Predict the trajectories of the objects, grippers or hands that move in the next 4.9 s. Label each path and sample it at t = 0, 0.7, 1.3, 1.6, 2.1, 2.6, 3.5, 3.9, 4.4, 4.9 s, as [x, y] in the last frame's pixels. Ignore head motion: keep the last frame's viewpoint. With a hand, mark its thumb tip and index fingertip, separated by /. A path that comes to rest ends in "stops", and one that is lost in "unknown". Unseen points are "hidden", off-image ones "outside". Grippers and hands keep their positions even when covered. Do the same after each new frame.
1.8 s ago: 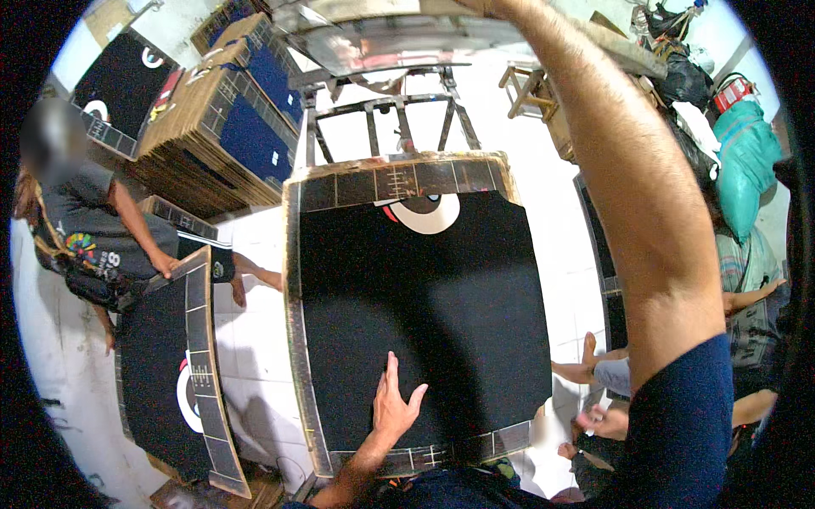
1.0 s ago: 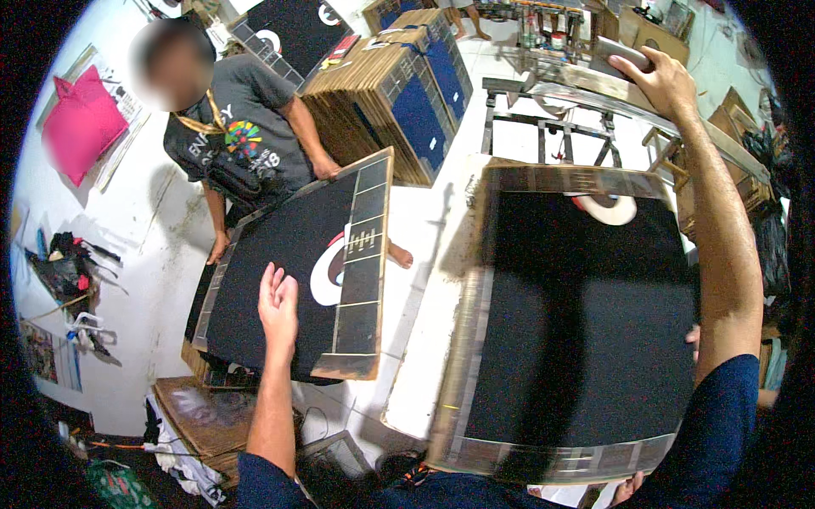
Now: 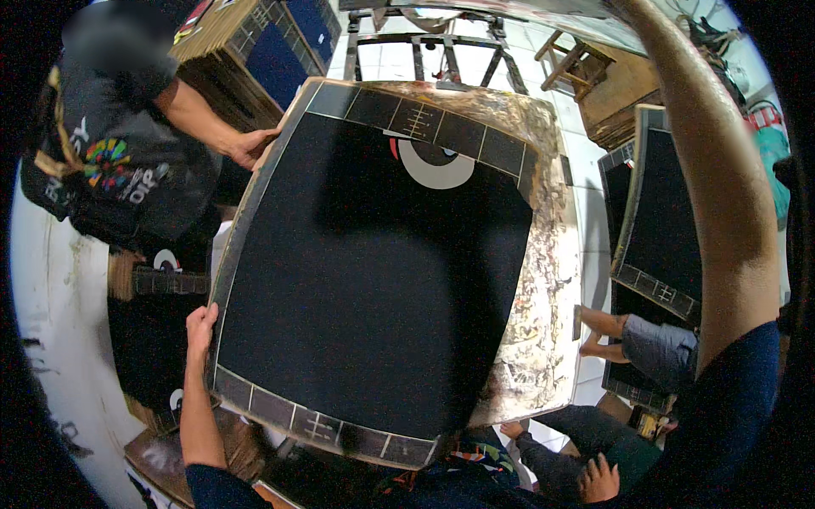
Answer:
wooden screen-printing frame: [535, 15] outside outside outside outside outside outside outside [516, 105] [497, 116]
wooden squeegee: hidden hidden hidden hidden hidden hidden hidden hidden [500, 153] [486, 169]
board with black printed fabric: [376, 267] [467, 279] [442, 266] [442, 267] [438, 265] [437, 254] [442, 245] stops
left hand: [214, 303]/[211, 324] [318, 358]/[318, 370] [324, 371]/[300, 367] [323, 372]/[297, 367] [323, 371]/[293, 363] [330, 339]/[285, 323] [480, 124]/[456, 102] [461, 89]/[446, 85] [373, 166]/[404, 168] [435, 219]/[389, 175]
right hand: outside outside outside outside outside [565, 9]/outside [578, 17]/outside outside [473, 161]/[497, 145] [487, 169]/[484, 156]

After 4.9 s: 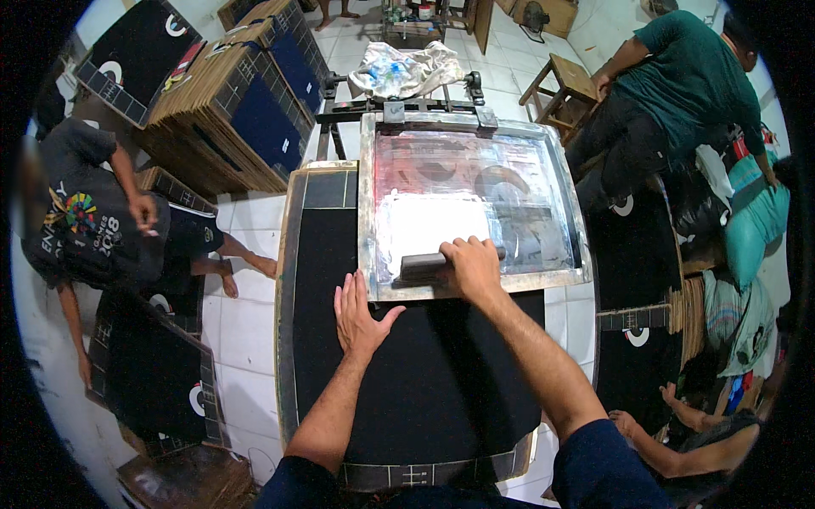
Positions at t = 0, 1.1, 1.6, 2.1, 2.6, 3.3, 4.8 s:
wooden squeegee: [451, 262] [442, 233] [443, 193] [445, 270] [445, 246] [442, 190] hidden
left hand: [402, 310]/[357, 270] [397, 310]/[357, 273] [395, 311]/[356, 274] [395, 303]/[349, 262] [393, 304]/[360, 271] [395, 305]/[363, 272] [343, 208]/[334, 201]
right hand: [453, 262]/[449, 249] [450, 232]/[443, 221] [442, 203]/[439, 187] [455, 273]/[448, 259] [461, 249]/[452, 239] [443, 206]/[444, 186] unknown

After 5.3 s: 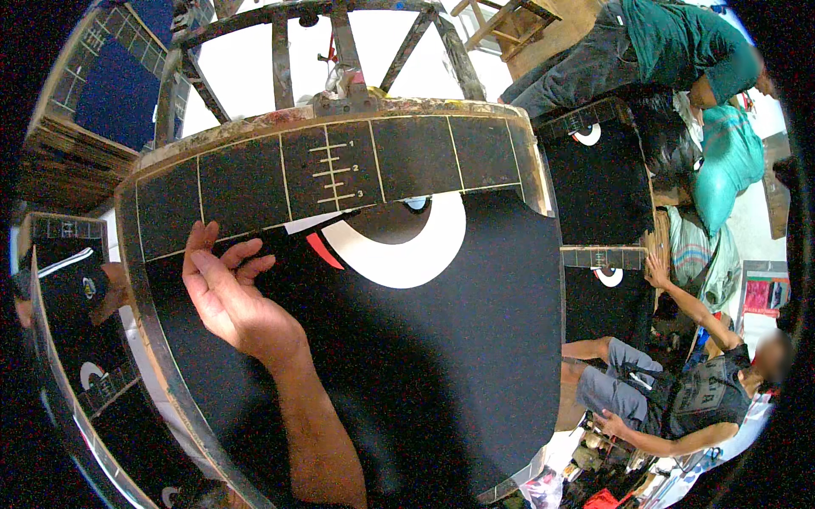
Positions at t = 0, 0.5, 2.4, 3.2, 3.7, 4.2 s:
wooden squeegee: hidden hidden [398, 147] [424, 313] [440, 285] [398, 146]
left hand: [195, 251]/[199, 224] [234, 220]/[224, 206] [365, 367]/[271, 344] [362, 355]/[267, 335] [358, 362]/[270, 350] [361, 366]/[274, 355]

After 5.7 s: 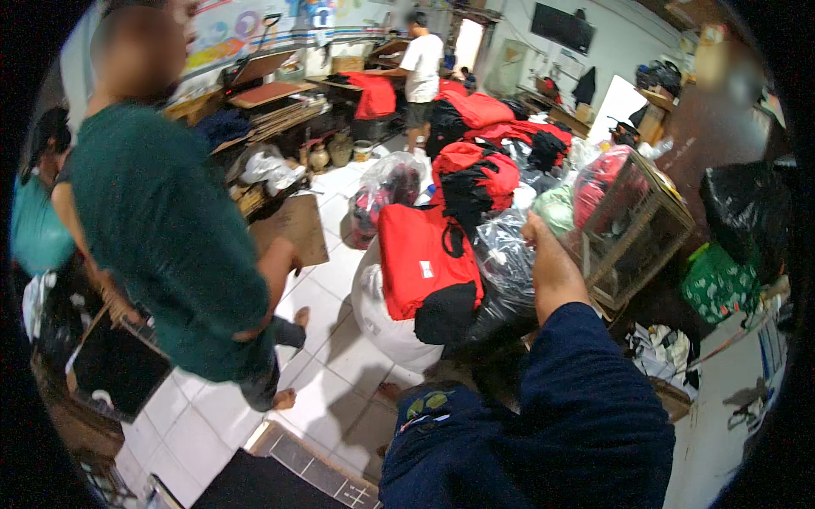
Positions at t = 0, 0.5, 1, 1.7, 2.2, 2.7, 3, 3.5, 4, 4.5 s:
roll of brown tape: hidden hidden hidden hidden hidden hidden hidden [206, 439] [184, 469] outside
small purple and white tool: hidden hidden hidden hidden hidden hidden hidden [189, 425] [167, 466] outside
right hand: [515, 219]/[522, 226] [450, 341]/[453, 339] [289, 370]/[293, 362] [239, 429]/[238, 424] [261, 451]/[267, 450] [279, 494]/[277, 494] outside [182, 434]/[179, 429] unknown

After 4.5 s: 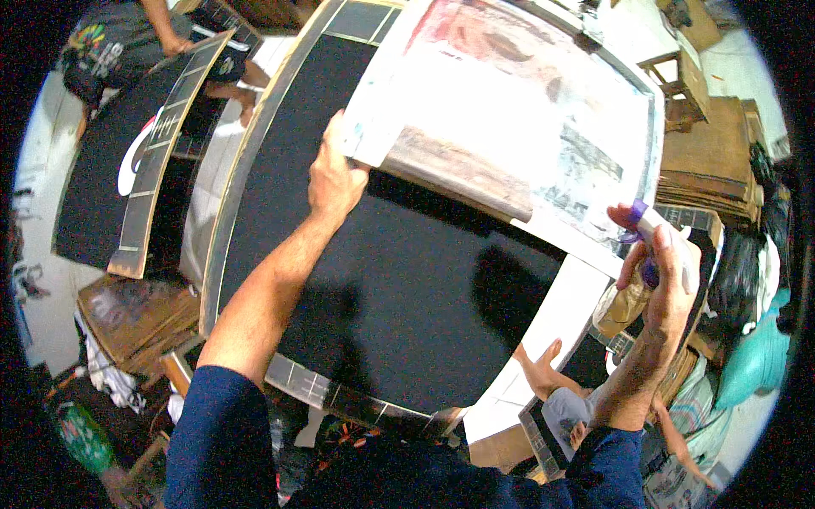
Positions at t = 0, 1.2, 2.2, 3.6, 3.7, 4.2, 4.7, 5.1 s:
wooden screen-printing frame: [509, 115] [451, 69] [507, 127] outside outside outside outside outside
board with black printed fabric: [134, 159] [134, 159] [134, 159] [134, 159] [134, 159] [201, 167] [338, 185] [425, 244]
small purple and white tool: [660, 232] [534, 285] hidden hidden hidden hidden hidden hidden
left hand: [366, 151]/[337, 109] [249, 141]/[240, 113] [303, 162]/[291, 117] [101, 257]/[70, 242] [89, 258]/[66, 242] [126, 199]/[120, 184] [186, 190]/[182, 193] [225, 277]/[228, 298]
right hand: [658, 227]/[626, 212] [530, 283]/[539, 282] [585, 303]/[591, 300] unknown

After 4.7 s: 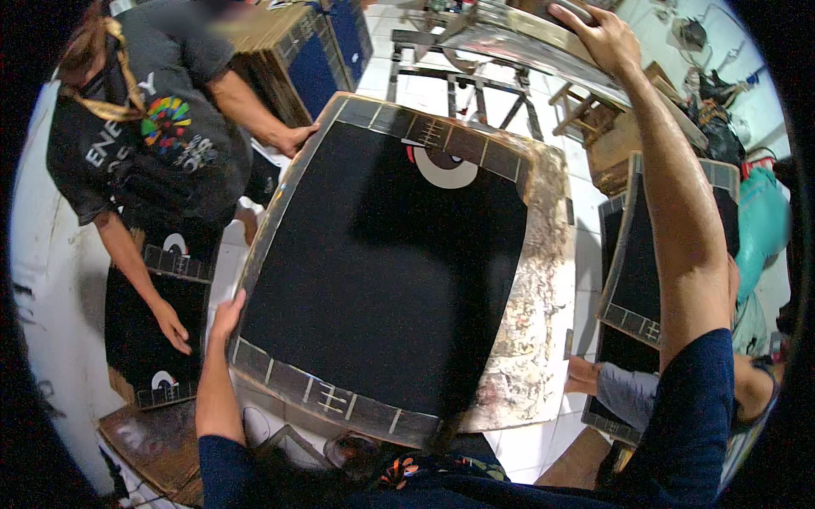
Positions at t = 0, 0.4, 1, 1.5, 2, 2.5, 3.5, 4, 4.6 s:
wooden screen-printing frame: [560, 53] [557, 53] [557, 49] [544, 52] [587, 88] [526, 157] [518, 154] stops
wooden squeegee: [579, 15] hidden hidden hidden [562, 62] [498, 202] [499, 189] [497, 213] [497, 216]
board with black printed fabric: [382, 267] [474, 285] [449, 291] [447, 291] [451, 278] stops
left hand: [241, 290]/[230, 297] [315, 361]/[320, 381] [337, 379]/[312, 367] [338, 379]/[309, 368] [402, 282]/[367, 241] [436, 225]/[410, 221] unknown
right hand: [553, 13]/[579, 18] [549, 7]/[580, 24] outside/[577, 10] outside [535, 48]/[568, 54] [486, 203]/[499, 191] [503, 185]/[499, 174] [507, 202]/[501, 191] [502, 206]/[500, 192]

